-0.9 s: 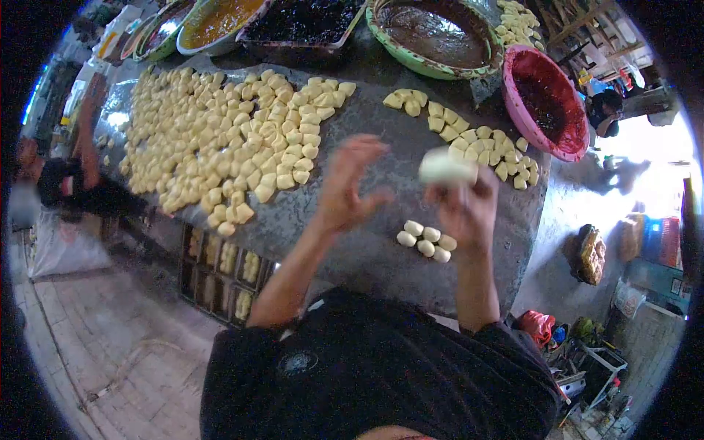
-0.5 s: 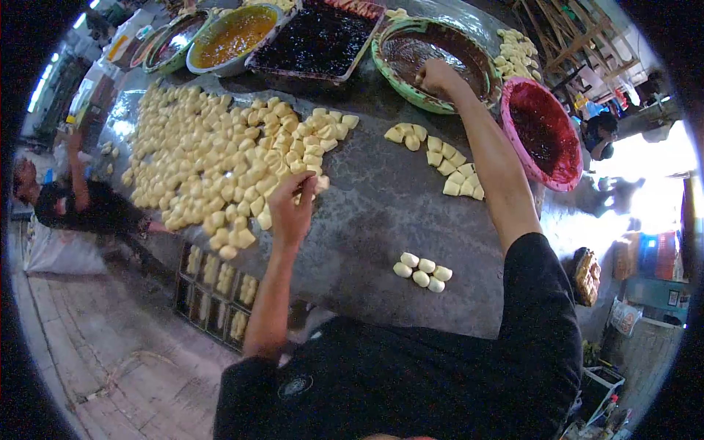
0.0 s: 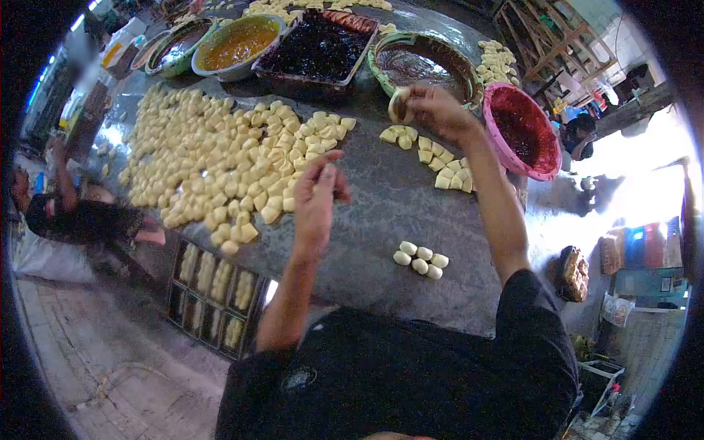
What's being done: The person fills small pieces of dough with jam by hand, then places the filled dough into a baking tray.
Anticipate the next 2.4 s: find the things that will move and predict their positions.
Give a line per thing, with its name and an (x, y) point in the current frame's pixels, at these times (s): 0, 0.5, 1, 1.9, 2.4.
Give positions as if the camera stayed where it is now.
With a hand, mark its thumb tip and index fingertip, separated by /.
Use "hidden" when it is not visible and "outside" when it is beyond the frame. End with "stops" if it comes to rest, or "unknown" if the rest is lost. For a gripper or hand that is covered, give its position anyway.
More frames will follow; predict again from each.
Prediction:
flattened dough piece: (398, 106) (319, 271) (256, 395) (262, 401) (349, 326)
small dough piece: (314, 228) (300, 292) (231, 387) (230, 393) (313, 325)
left hand: (337, 168)/(342, 156) (299, 262)/(311, 259) (248, 385)/(246, 380) (251, 393)/(244, 382) (340, 332)/(343, 298)
right hand: (406, 105)/(396, 103) (333, 292)/(328, 269) (254, 393)/(263, 391) (251, 408)/(254, 396) (356, 329)/(352, 322)

